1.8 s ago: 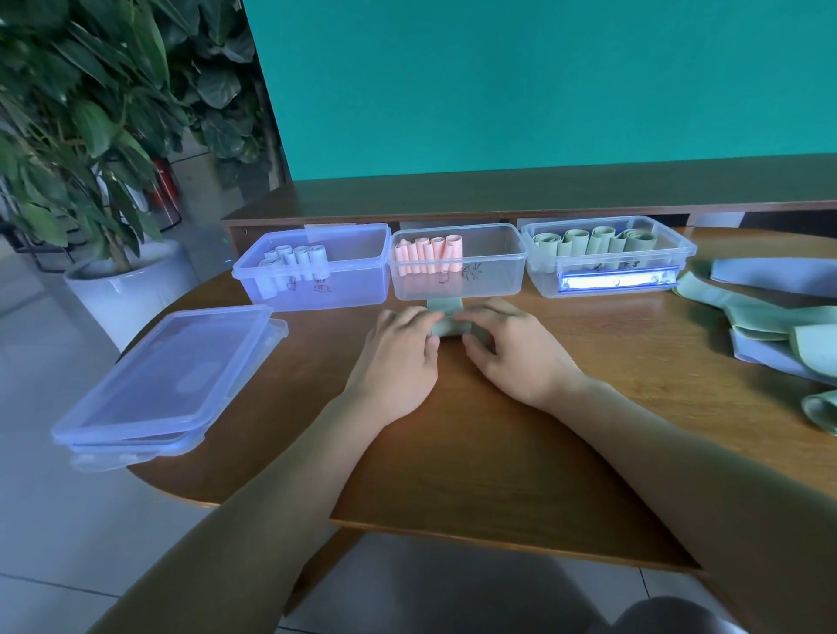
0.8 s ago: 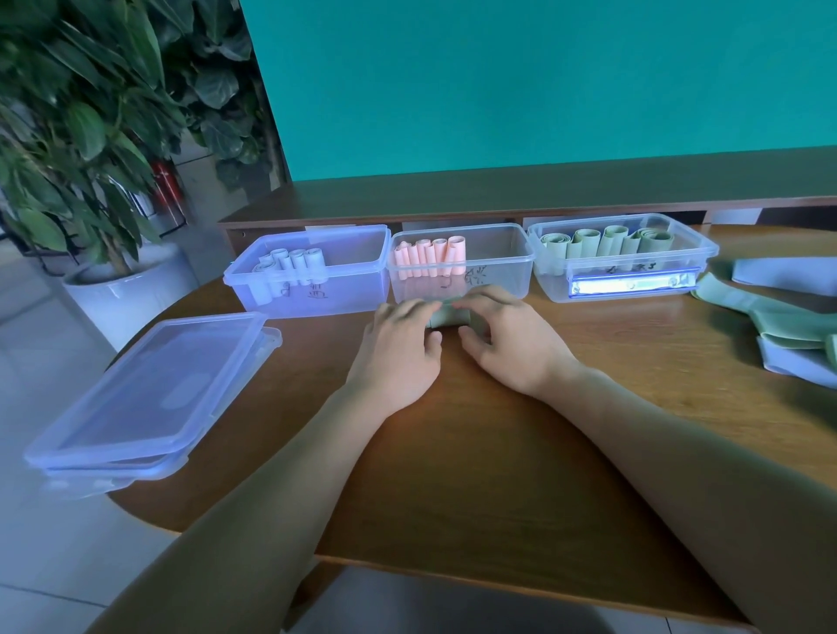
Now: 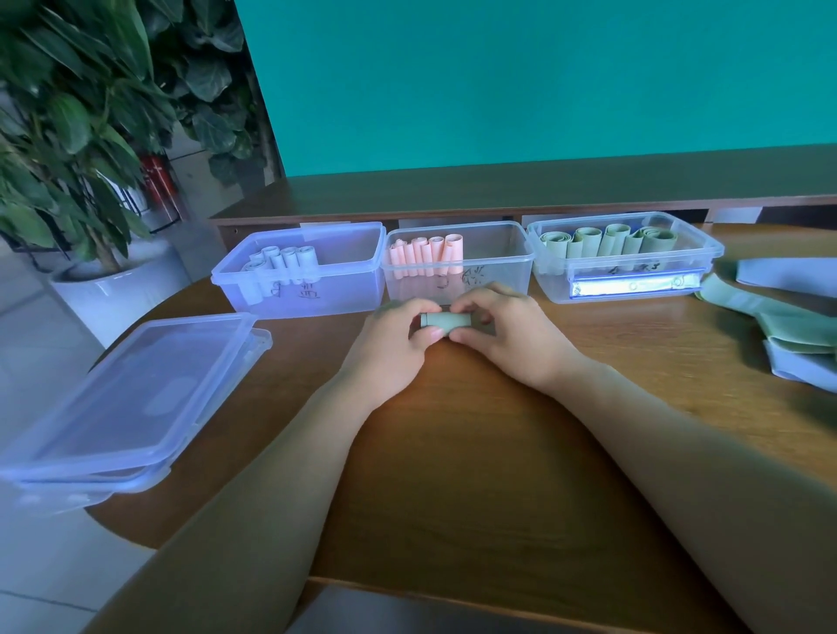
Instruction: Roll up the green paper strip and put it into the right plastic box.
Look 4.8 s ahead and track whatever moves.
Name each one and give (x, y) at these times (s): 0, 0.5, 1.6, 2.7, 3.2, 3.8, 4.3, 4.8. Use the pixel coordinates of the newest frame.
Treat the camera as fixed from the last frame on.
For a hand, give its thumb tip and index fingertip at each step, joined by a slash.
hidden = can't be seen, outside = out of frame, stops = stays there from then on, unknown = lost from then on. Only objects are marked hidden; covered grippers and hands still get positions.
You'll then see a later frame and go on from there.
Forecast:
green paper strip: (446, 320) (445, 322) (576, 269) (554, 249) (552, 247) (558, 245) hidden hidden
left hand: (435, 324)/(439, 305) (441, 327)/(442, 299) (557, 273)/(559, 264) (555, 259)/(544, 239) (557, 260)/(544, 244) (556, 259)/(543, 244) (632, 283)/(621, 264) outside
right hand: (455, 334)/(452, 313) (460, 310)/(454, 317) (603, 276)/(602, 256) (556, 260)/(558, 242) (555, 261)/(553, 239) (575, 256)/(576, 237) (697, 254)/(709, 264) outside

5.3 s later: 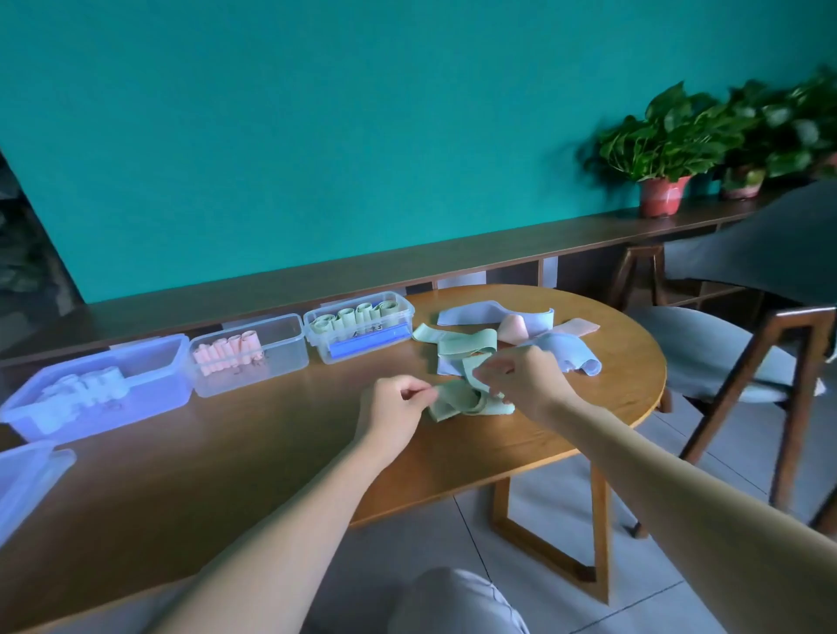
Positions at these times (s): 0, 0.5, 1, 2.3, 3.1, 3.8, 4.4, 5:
green paper strip: (464, 397) (334, 440) (235, 455) (192, 472) (160, 487) (167, 493) (165, 492) (169, 484)
left hand: (436, 389)/(437, 392) (263, 438)/(267, 444) (165, 491)/(175, 502) (187, 516)/(187, 513) (193, 561)/(194, 548) (206, 548)/(196, 555) (208, 557)/(208, 551) (205, 538)/(207, 538)
right hand: (482, 368)/(483, 378) (397, 404)/(395, 406) (285, 468)/(305, 422) (223, 425)/(242, 397) (216, 551)/(218, 526) (232, 544)/(247, 542) (231, 547)/(223, 548) (223, 537)/(243, 529)

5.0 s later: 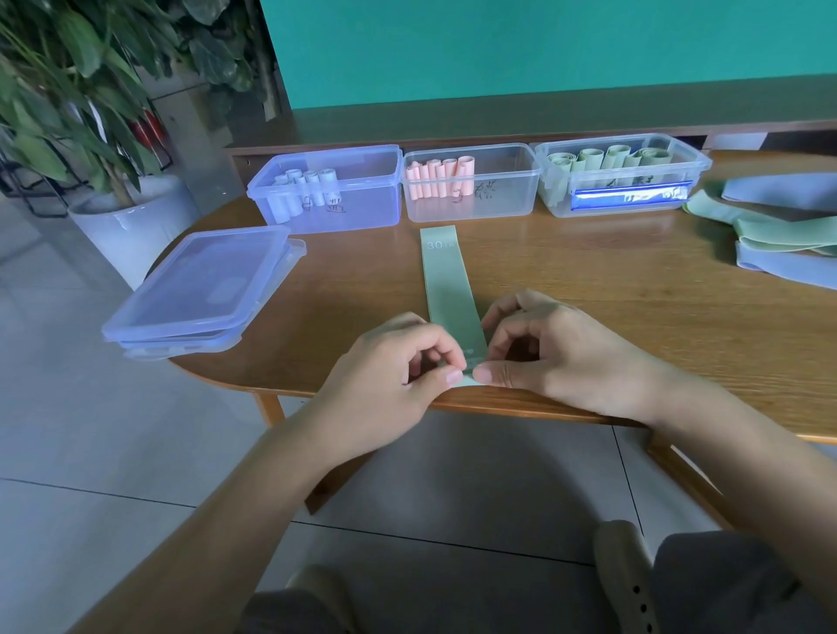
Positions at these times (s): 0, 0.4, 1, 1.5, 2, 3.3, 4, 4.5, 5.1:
green paper strip: (450, 301) (450, 299) (452, 294) (450, 291) (450, 287) (450, 273) (447, 272) (452, 307) (451, 301)
left hand: (455, 370)/(459, 371) (460, 376)/(460, 373) (458, 363)/(455, 362) (454, 348)/(454, 339) (446, 338)/(450, 333) (448, 312)/(451, 308) (442, 302)/(446, 294) (448, 336)/(450, 337) (456, 325)/(447, 319)
right hand: (475, 376)/(493, 375) (478, 370)/(475, 368) (485, 355)/(474, 366) (479, 359)/(477, 354) (474, 335)/(465, 333) (468, 321)/(457, 309) (468, 310)/(460, 290) (483, 344)/(482, 336) (473, 340)/(470, 323)

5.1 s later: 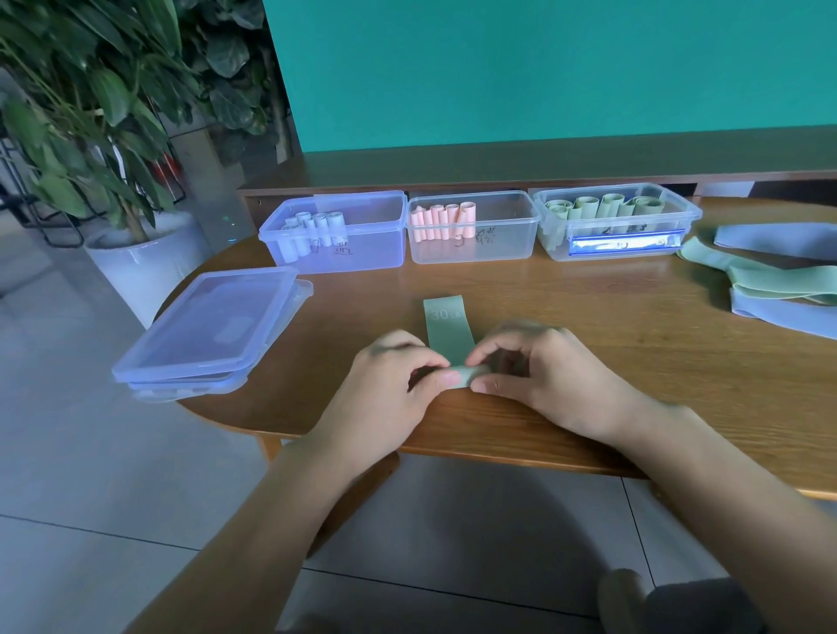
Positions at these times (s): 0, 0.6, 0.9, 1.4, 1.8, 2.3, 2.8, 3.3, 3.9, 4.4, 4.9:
green paper strip: (452, 346) (452, 340) (451, 337) (449, 329) (451, 323) (449, 313) (443, 303) (440, 293) (442, 279) (548, 236) (602, 191)
left hand: (458, 371)/(449, 364) (444, 355)/(445, 341) (449, 357)/(450, 343) (452, 342)/(448, 329) (444, 319)/(443, 311) (441, 314)/(441, 303) (443, 311)/(438, 289) (446, 302)/(444, 274) (443, 283)/(441, 265) (540, 237)/(542, 226) (571, 211)/(562, 200)
right hand: (475, 385)/(471, 368) (472, 374)/(460, 348) (469, 354)/(453, 338) (465, 338)/(452, 324) (464, 337)/(454, 314) (461, 322)/(453, 303) (460, 304)/(448, 281) (455, 293)/(446, 274) (457, 287)/(448, 270) (567, 231)/(559, 221) (617, 177)/(616, 176)

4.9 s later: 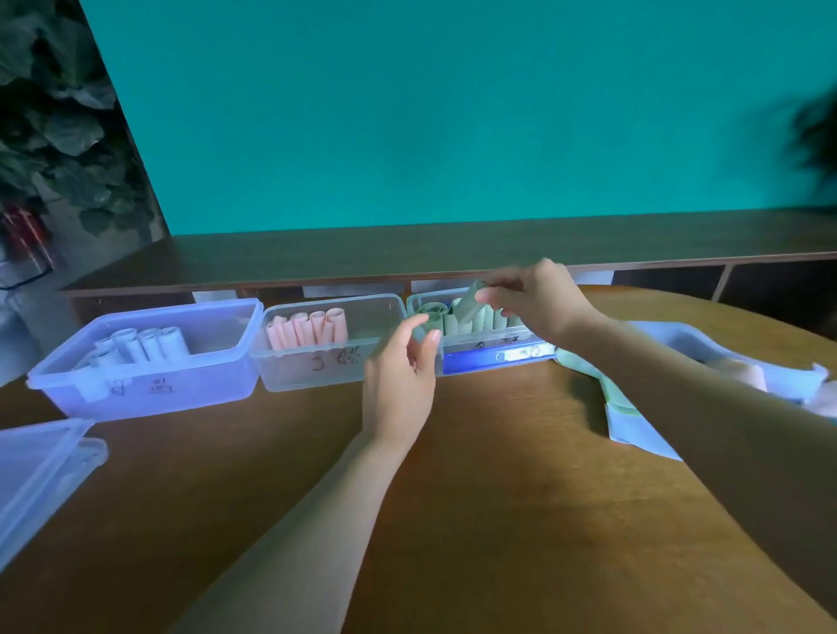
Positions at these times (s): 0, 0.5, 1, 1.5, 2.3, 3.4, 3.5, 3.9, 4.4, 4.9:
green paper strip: (468, 303) (454, 319) (450, 323) (447, 322) hidden hidden hidden hidden hidden hidden
green paper strip: (595, 374) (595, 374) (595, 374) (595, 374) (595, 374) (606, 397) (581, 393) (392, 505) (128, 539) (106, 394)
left hand: (433, 332)/(426, 316) (442, 337)/(433, 322) (443, 338)/(432, 322) (446, 339)/(432, 323) (518, 375)/(501, 352) (568, 385)/(570, 364) (543, 372)/(543, 346) (305, 372)/(331, 344) outside outside
right hand: (479, 291)/(481, 286) (449, 316)/(455, 305) (447, 326)/(457, 322) (441, 329)/(462, 325) (573, 348)/(578, 351) (681, 436)/(670, 426) (646, 438)/(636, 414) (422, 427)/(431, 374) (179, 321)/(135, 451) (11, 226)/(84, 308)

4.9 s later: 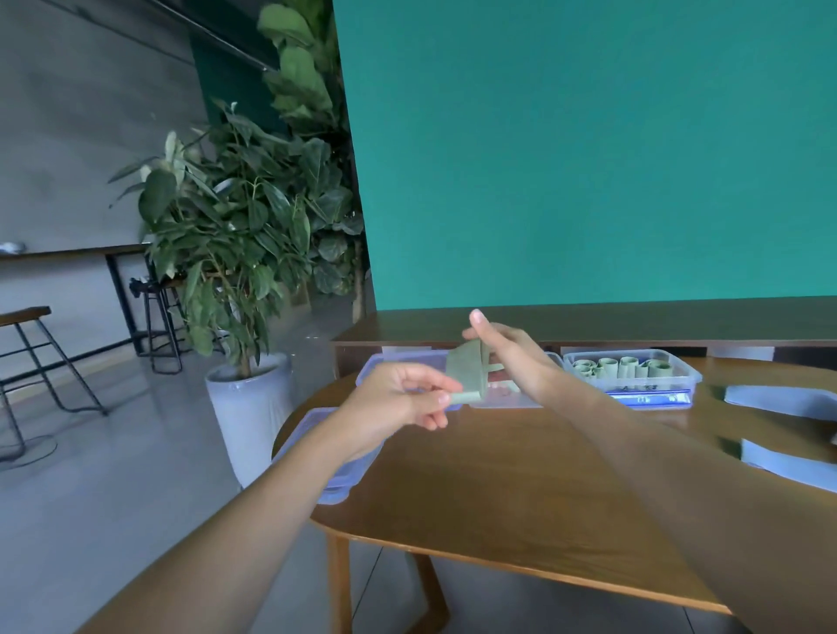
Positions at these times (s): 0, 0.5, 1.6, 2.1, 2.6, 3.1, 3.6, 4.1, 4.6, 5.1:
green paper strip: (468, 370) (511, 469) (524, 505) (523, 488) (525, 491) (521, 486) stops
left hand: (446, 397)/(455, 391) (513, 532)/(524, 529) (501, 454)/(503, 443) (541, 553)/(535, 530) (538, 577)/(532, 554) (532, 553)/(527, 560) (528, 551)/(536, 551) (533, 552)/(529, 553) (526, 544)/(534, 547) (536, 552)/(537, 548)
right hand: (477, 308)/(459, 338) (504, 398)/(497, 421) (510, 428)/(512, 415) (544, 532)/(538, 517) (555, 587)/(548, 564) (550, 559)/(559, 563) (543, 556)/(562, 554) (549, 562)/(552, 557) (550, 551)/(548, 553) (548, 547)/(552, 553)

